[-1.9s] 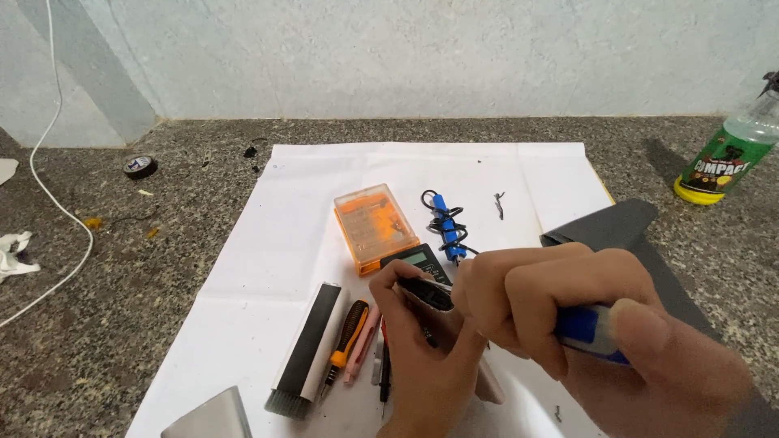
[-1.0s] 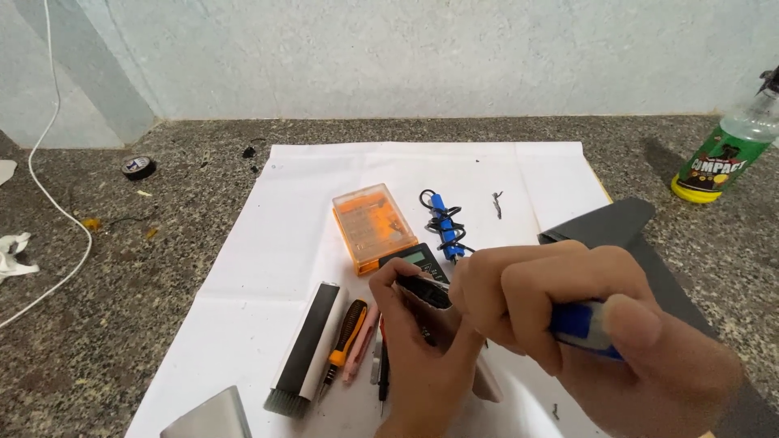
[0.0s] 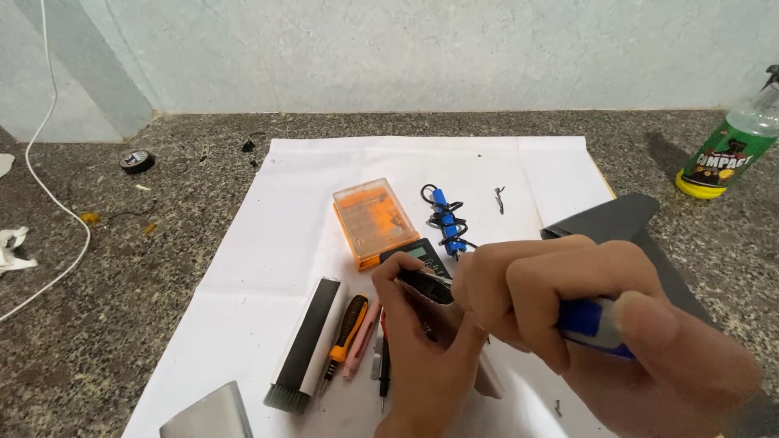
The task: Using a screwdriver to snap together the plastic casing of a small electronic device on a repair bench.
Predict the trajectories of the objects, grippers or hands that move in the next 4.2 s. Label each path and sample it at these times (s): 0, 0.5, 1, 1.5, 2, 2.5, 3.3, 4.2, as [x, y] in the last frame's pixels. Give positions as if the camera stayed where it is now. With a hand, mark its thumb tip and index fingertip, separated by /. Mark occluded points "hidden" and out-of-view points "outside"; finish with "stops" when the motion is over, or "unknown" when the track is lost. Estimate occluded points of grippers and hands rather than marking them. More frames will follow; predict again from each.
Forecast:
right hand: [606, 295]/[570, 355] [610, 295]/[569, 356] [605, 296]/[570, 355] [606, 294]/[566, 351] [603, 295]/[576, 354] [602, 297]/[568, 356] [591, 296]/[568, 358] [588, 297]/[558, 359]

